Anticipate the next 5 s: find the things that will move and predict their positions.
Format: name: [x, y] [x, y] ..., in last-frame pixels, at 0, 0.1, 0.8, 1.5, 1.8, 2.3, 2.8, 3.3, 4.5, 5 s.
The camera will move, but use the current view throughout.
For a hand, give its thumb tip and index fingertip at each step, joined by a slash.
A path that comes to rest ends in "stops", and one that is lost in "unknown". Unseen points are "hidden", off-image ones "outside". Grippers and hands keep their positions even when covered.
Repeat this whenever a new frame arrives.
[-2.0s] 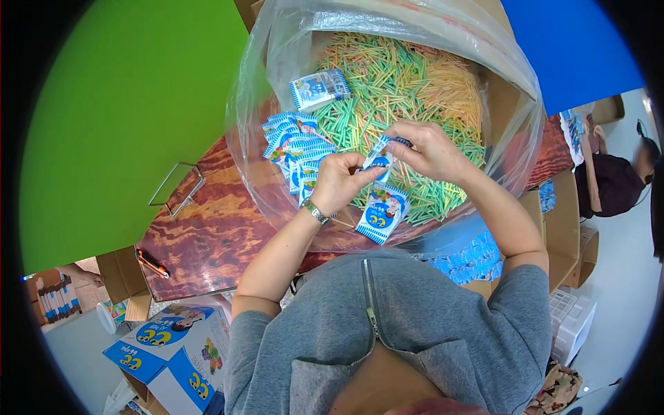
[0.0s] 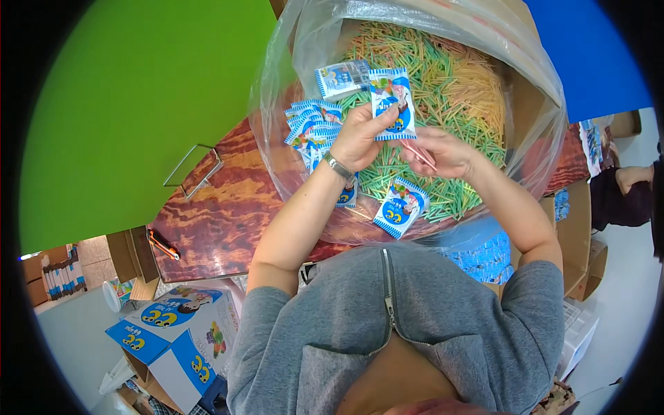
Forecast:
blue and white candy packet: [392, 104] [386, 112] [373, 126] [368, 147] [366, 146] [344, 194] [346, 195] [346, 195] [348, 204] hidden
small bunch of pink candy sticks: [419, 155] [414, 160] [412, 107] hidden hidden hidden hidden hidden hidden hidden
stack of blue and white candy packets: [317, 138] [317, 138] [317, 138] [317, 138] [317, 138] [317, 138] [319, 151] [321, 152] [332, 178] [321, 174]
left hand: [390, 110]/[399, 107] [389, 118]/[398, 115] [374, 141]/[359, 138] [374, 149]/[372, 139] [373, 158]/[366, 143] [349, 213]/[343, 199] [338, 181]/[307, 161] [306, 143]/[300, 133] [325, 168]/[322, 144] [333, 201]/[315, 144]
right hand: [410, 135]/[400, 146] [405, 140]/[397, 146] [414, 123]/[406, 100] [397, 146]/[358, 84] [383, 156]/[353, 106] [347, 187]/[339, 170] [326, 126]/[325, 116] [330, 133]/[328, 126] [371, 205]/[351, 140] [350, 194]/[324, 163]

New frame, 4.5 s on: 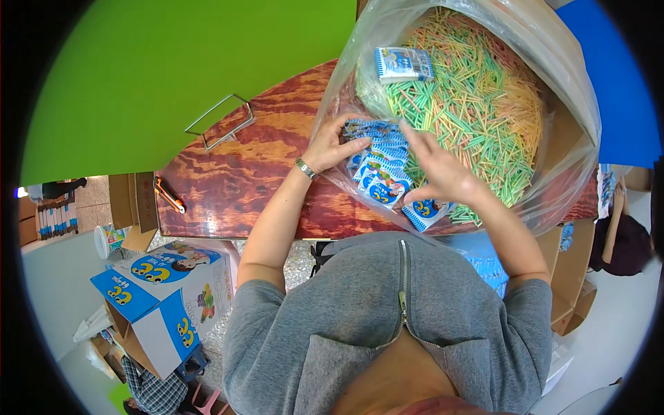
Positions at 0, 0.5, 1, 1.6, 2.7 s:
stack of blue and white candy packets: [378, 156] [367, 150] [355, 159] [337, 142] [355, 152]
left hand: [368, 145]/[368, 120] [369, 180]/[363, 118] [366, 184]/[345, 118] [359, 177]/[332, 112] [356, 179]/[331, 119]
right hand: [407, 192]/[403, 123] [385, 176]/[373, 138] [379, 175]/[373, 128] [366, 167]/[352, 112] [360, 172]/[338, 116]

